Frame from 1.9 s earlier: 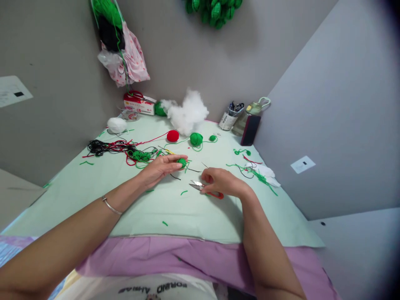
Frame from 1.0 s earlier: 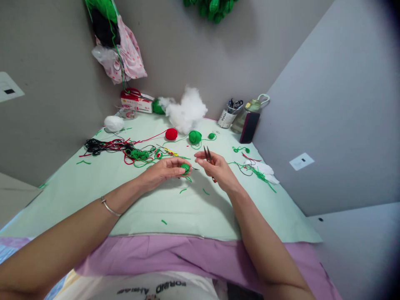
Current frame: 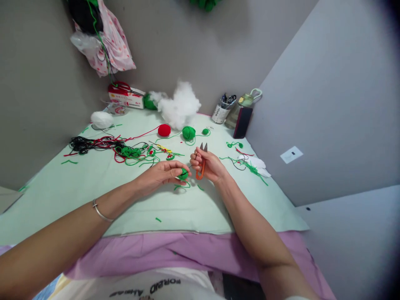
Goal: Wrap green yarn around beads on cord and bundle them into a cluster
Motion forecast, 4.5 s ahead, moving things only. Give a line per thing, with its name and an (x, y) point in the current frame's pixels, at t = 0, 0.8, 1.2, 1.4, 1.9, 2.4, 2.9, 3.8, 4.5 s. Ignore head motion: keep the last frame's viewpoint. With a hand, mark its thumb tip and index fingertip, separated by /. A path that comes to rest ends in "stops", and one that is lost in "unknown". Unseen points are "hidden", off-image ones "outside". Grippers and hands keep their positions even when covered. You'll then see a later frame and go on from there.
orange-handled thread snips: (201, 163) (194, 161) (189, 167) (188, 168) (196, 182) (199, 178) stops
small green yarn bead: (183, 174) (176, 163) (179, 167) (178, 169) (177, 162) (182, 164) (181, 166) (161, 144) (165, 157)
left hand: (185, 169)/(189, 172) (180, 164)/(182, 154) (183, 172)/(187, 161) (184, 174)/(188, 164) (178, 157)/(183, 155) (182, 167)/(187, 160) (182, 167)/(184, 160) (158, 139)/(164, 138) (170, 161)/(173, 157)
right hand: (195, 145)/(203, 157) (194, 162)/(188, 166) (185, 168)/(185, 176) (184, 169)/(184, 176) (190, 166)/(189, 172) (179, 171)/(177, 163) (179, 170)/(175, 163) (202, 157)/(201, 161) (187, 164)/(187, 164)

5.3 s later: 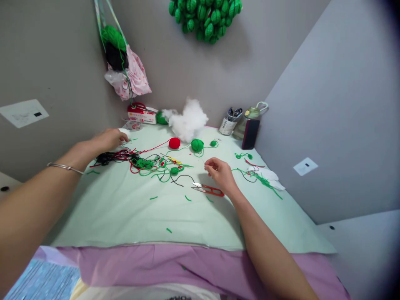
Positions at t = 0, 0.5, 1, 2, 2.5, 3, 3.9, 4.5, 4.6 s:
short black yarn piece: hidden (141, 132) (195, 161) (199, 170) (188, 159) (194, 165) (199, 168) (197, 163) (197, 163)
left hand: (129, 143)/(128, 142) (144, 128)/(139, 130) (197, 155)/(193, 157) (193, 174)/(200, 179) (191, 158)/(192, 159) (197, 169)/(203, 165) (199, 170)/(202, 174) (195, 169)/(202, 168) (195, 169)/(200, 174)
right hand: (206, 167)/(206, 167) (205, 167)/(206, 167) (207, 163)/(208, 165) (204, 164)/(205, 167) (196, 172)/(198, 174) (199, 165)/(201, 168) (204, 161)/(206, 166) (201, 165)/(198, 165) (200, 166)/(197, 166)

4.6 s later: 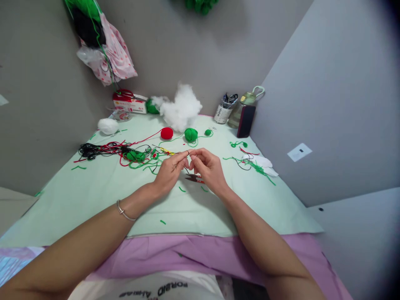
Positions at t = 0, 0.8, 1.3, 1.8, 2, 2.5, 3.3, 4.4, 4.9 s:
orange-handled thread snips: (197, 178) (197, 178) (197, 178) (197, 178) (197, 178) (197, 178) (197, 178) (197, 173) (160, 134)
short black yarn piece: (189, 153) (188, 155) (184, 153) (178, 154) (177, 155) (179, 155) (185, 151) hidden hidden
long black yarn strand: hidden hidden hidden hidden hidden hidden hidden (120, 132) (109, 122)
left hand: (187, 159)/(193, 165) (186, 161)/(193, 152) (185, 160)/(192, 158) (185, 160)/(193, 156) (184, 161)/(192, 156) (184, 160)/(193, 158) (180, 153)/(179, 158) (124, 136)/(116, 138) (113, 115)/(106, 121)
right hand: (192, 156)/(189, 157) (190, 158)/(190, 163) (190, 157)/(190, 162) (189, 158)/(191, 162) (190, 158)/(192, 162) (189, 157)/(191, 162) (195, 155)/(194, 159) (205, 177)/(204, 180) (156, 136)/(158, 141)

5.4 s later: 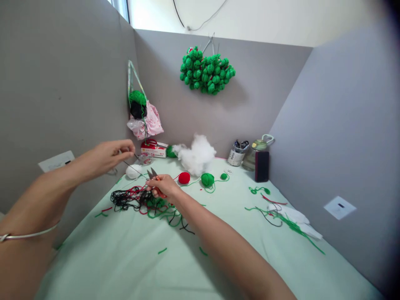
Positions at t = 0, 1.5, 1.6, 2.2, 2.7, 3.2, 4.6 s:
orange-handled thread snips: (156, 181) (149, 186) (148, 187) (144, 193) (211, 240) stops
long black yarn strand: (140, 167) (105, 155) (108, 154) (109, 160) (168, 205) (180, 209) (227, 192)
left hand: (135, 154)/(132, 157) (117, 115)/(114, 110) (117, 114)/(115, 111) (129, 123)/(129, 122) (190, 160)/(184, 169) (190, 180)/(184, 186) (192, 192)/(189, 194)
right hand: (141, 182)/(151, 183) (144, 185)/(145, 187) (140, 190)/(142, 188) (138, 195)/(138, 193) (188, 214)/(180, 198) (207, 203)/(209, 206) (264, 179)/(271, 183)

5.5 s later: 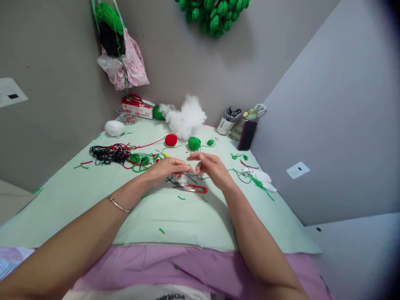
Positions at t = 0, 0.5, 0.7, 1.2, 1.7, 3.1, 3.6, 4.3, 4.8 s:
small green yarn bead: (211, 142) (211, 142) (211, 142) (211, 142) (211, 142) (207, 139) (187, 158) (185, 156) (188, 161)
long black yarn strand: (194, 175) (194, 173) (189, 175) (197, 178) (199, 179) (209, 169) (203, 178) (198, 184) (197, 184)
left hand: (190, 168)/(191, 172) (183, 154)/(184, 154) (181, 152)/(181, 155) (187, 166)/(187, 168) (187, 160)/(178, 160) (191, 161)/(190, 164) (186, 159)/(187, 160) (183, 157)/(183, 158) (190, 163)/(186, 161)
right hand: (200, 153)/(192, 157) (192, 160)/(187, 168) (183, 167)/(179, 172) (194, 160)/(193, 169) (193, 163)/(193, 172) (209, 136)/(209, 142) (199, 158)/(194, 155) (190, 167)/(188, 173) (190, 167)/(192, 175)

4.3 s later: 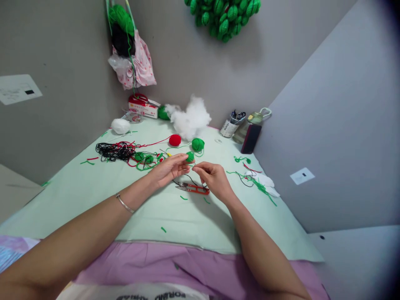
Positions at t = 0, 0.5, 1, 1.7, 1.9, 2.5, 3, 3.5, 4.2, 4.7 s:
small green yarn bead: (190, 157) (193, 161) (191, 161) (194, 158) (194, 160) (196, 161) (195, 163) (196, 167) (193, 169) (189, 174)
left hand: (188, 157)/(188, 158) (194, 164)/(190, 161) (185, 150)/(186, 151) (192, 158)/(193, 155) (192, 159)/(192, 156) (196, 162)/(197, 156) (195, 164)/(197, 160) (198, 171)/(200, 164) (196, 171)/(199, 166) (190, 175)/(192, 174)
right hand: (194, 168)/(192, 173) (194, 167)/(196, 175) (194, 166)/(196, 171) (199, 164)/(197, 165) (200, 166)/(197, 167) (199, 164)/(199, 166) (200, 170)/(199, 170) (197, 173)/(198, 170) (198, 171)/(195, 166) (193, 173)/(192, 175)

